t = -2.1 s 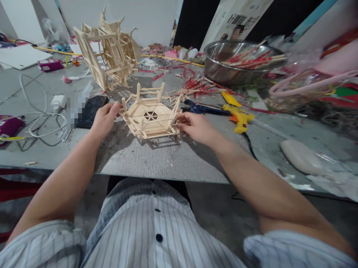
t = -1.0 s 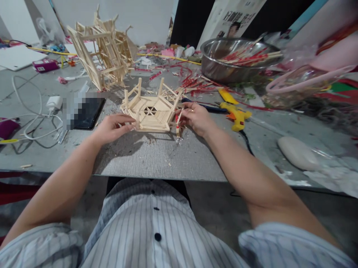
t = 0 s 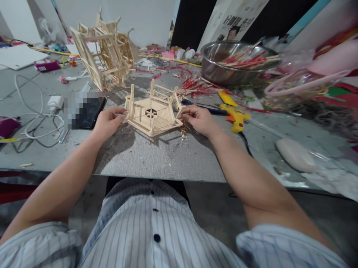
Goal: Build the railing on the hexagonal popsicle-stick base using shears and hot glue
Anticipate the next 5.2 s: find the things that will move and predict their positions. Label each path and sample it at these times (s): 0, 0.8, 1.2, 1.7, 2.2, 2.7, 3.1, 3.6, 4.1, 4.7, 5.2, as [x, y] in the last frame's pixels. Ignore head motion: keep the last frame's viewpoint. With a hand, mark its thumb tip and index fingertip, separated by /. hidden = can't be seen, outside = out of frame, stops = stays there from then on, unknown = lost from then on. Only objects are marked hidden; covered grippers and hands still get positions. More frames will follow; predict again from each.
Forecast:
hexagonal wooden stick base: [152, 114] [151, 116] [151, 117] [150, 117] [145, 116] [144, 116] [151, 108] stops
blue shears: [206, 109] [206, 109] [206, 109] [206, 109] [206, 109] [206, 109] [199, 115] [202, 108] stops
left hand: [124, 118]/[127, 113] [126, 118]/[126, 123] [124, 118]/[125, 118] [123, 119]/[122, 115] [114, 107]/[114, 111] [110, 103]/[113, 111] [92, 97]/[99, 108] [95, 99]/[99, 106] [102, 102]/[105, 107] [156, 123]/[154, 118] [154, 126]/[152, 125]
right hand: [179, 116]/[178, 117] [185, 112]/[183, 111] [184, 112]/[182, 111] [183, 114]/[182, 112] [179, 115]/[173, 112] [176, 117]/[171, 112] [198, 96]/[197, 109] [173, 101]/[171, 99] [183, 89]/[179, 88] [172, 118]/[162, 120] [166, 122]/[155, 120]

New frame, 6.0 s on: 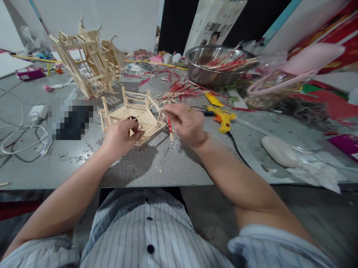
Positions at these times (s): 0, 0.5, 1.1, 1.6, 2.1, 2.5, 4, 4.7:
red and clear chopstick wrapper: [170, 126] [170, 126] [170, 126] [171, 123] [171, 113] [184, 117] [176, 127] [172, 140]
short wooden stick piece: [140, 131] [130, 124] [127, 119] hidden hidden hidden hidden hidden
left hand: [140, 133]/[137, 136] [129, 128]/[132, 128] [125, 125]/[127, 117] [143, 149]/[145, 143] [174, 149]/[172, 136] [167, 133]/[168, 142] [160, 150]/[166, 139] [180, 152]/[178, 133]
right hand: [167, 112]/[159, 110] [187, 94]/[184, 93] [176, 96]/[177, 95] [170, 125]/[173, 128] [167, 118]/[173, 121] [184, 95]/[180, 110] unknown

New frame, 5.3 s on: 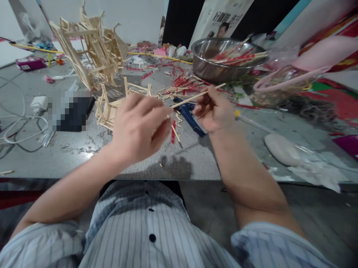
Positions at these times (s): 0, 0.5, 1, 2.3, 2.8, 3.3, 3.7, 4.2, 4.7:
wooden chopstick: [196, 96] [179, 106] [142, 81] [140, 121] [140, 121] [141, 120] [142, 119] [143, 118] [155, 109]
wooden chopstick: [176, 135] [176, 135] [167, 137] hidden hidden hidden hidden hidden [162, 103]
left hand: [171, 119]/[171, 116] [153, 116]/[151, 121] [125, 98]/[122, 106] [120, 132]/[117, 139] [119, 132]/[115, 139] [117, 130]/[118, 134] [120, 128]/[119, 128] [121, 128]/[120, 127] [130, 125]/[133, 128]
right hand: [205, 87]/[201, 93] [177, 96]/[173, 107] [165, 136]/[163, 135] [153, 114]/[155, 109] [153, 114]/[156, 108] [152, 113]/[158, 103] [153, 113]/[158, 103] [152, 113]/[157, 103] [182, 91]/[185, 95]

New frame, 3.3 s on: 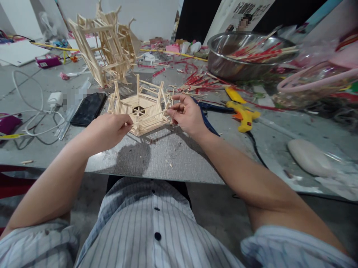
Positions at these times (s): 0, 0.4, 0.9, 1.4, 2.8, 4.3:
blue shears: [206, 110] [206, 110] [206, 110] [206, 110] [271, 51] hidden
wooden chopstick: [152, 118] [153, 117] [154, 115] [168, 106] [201, 102] [185, 80]
left hand: [128, 127]/[128, 130] [130, 125]/[129, 124] [132, 124]/[130, 124] [142, 122]/[144, 125] [176, 118]/[175, 121] [167, 108]/[167, 111]
right hand: [164, 110]/[170, 101] [164, 110]/[170, 101] [164, 110]/[169, 100] [198, 87]/[200, 92] [234, 98]/[238, 95] unknown

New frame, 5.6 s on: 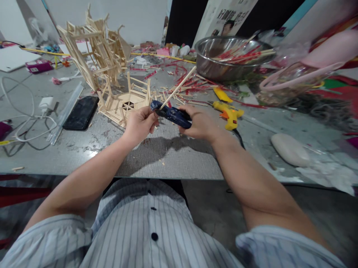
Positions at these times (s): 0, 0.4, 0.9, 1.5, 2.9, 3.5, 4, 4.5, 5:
blue shears: [171, 114] [171, 115] [171, 115] [171, 114] [172, 112] [171, 112] [175, 113] [179, 111] [185, 108]
wooden chopstick: [176, 89] [176, 89] [175, 88] [175, 89] [182, 84] [178, 84] [178, 85] [175, 98] [173, 115]
left hand: [161, 110]/[155, 121] [162, 111]/[155, 120] [161, 111]/[155, 121] [160, 111]/[154, 121] [165, 108]/[159, 118] [163, 107]/[159, 117] [160, 109]/[159, 119] [158, 115]/[160, 122] [162, 121]/[161, 129]
right hand: [179, 129]/[172, 113] [179, 129]/[171, 115] [178, 130]/[170, 117] [179, 130]/[170, 118] [177, 128]/[169, 114] [177, 127]/[171, 119] [181, 126]/[172, 106] [176, 120]/[186, 109] [170, 117]/[167, 112]

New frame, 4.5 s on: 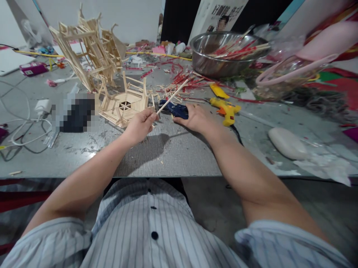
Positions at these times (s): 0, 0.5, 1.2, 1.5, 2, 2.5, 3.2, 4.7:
wooden chopstick: [171, 97] [169, 114] [173, 120] [182, 110] [177, 109] [162, 127] stops
cut chopstick segment: hidden hidden hidden [162, 118] [162, 120] [164, 119] hidden [137, 108]
left hand: [155, 114]/[156, 121] [159, 120]/[159, 128] [163, 123]/[161, 131] [162, 121]/[161, 129] [161, 124]/[164, 118] [155, 123]/[154, 128] [130, 111]/[127, 111] [130, 112]/[129, 117]
right hand: [173, 118]/[183, 107] [166, 116]/[164, 110] [167, 122]/[173, 128] [178, 102]/[179, 113] [173, 105]/[175, 109] [165, 115]/[163, 115] [161, 123]/[163, 123] [161, 126]/[163, 126]

